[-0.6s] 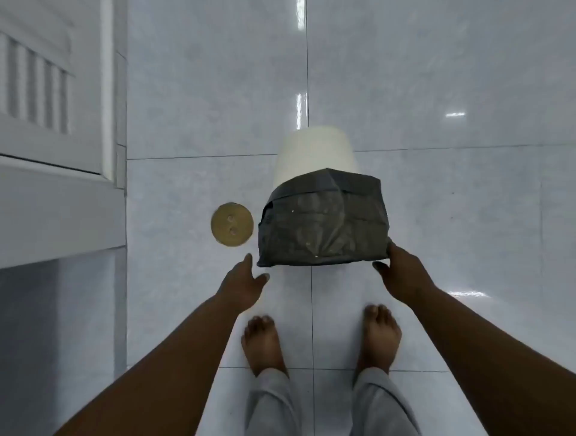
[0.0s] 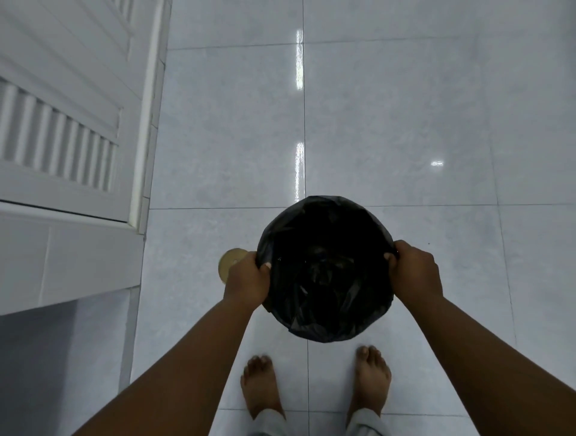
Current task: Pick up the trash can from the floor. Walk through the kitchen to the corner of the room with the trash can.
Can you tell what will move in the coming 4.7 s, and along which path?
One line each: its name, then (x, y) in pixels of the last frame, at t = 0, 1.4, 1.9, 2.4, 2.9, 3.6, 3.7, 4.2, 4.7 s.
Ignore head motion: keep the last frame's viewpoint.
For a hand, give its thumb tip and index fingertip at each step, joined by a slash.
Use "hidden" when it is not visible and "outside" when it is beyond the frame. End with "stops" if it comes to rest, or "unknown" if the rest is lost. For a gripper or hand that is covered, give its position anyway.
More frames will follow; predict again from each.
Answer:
white trash can with black liner: (326, 268) hidden hidden hidden hidden hidden hidden hidden outside

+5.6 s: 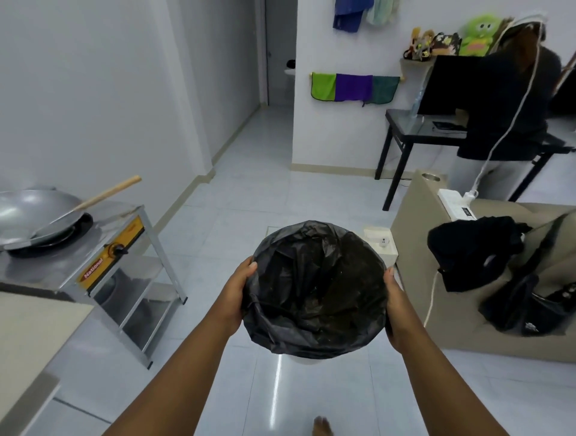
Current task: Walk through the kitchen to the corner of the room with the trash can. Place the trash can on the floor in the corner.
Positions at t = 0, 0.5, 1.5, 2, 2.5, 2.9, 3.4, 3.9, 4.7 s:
white trash can with black liner: (315, 290) (314, 207) (279, 140) (244, 134) (204, 150) (198, 168) (206, 214) (209, 235) (204, 229)
left hand: (260, 264)/(276, 256) (276, 188)/(283, 185) (256, 127)/(258, 127) (226, 124)/(226, 123) (184, 144)/(182, 145) (179, 160)/(179, 173) (189, 214)/(192, 220) (219, 252)/(218, 259) (201, 236)/(211, 239)
right hand: (388, 265)/(367, 262) (362, 179)/(349, 192) (304, 118)/(298, 130) (259, 110)/(253, 123) (214, 125)/(212, 138) (200, 148)/(198, 156) (205, 197)/(208, 208) (206, 212)/(208, 221) (215, 211)/(217, 223)

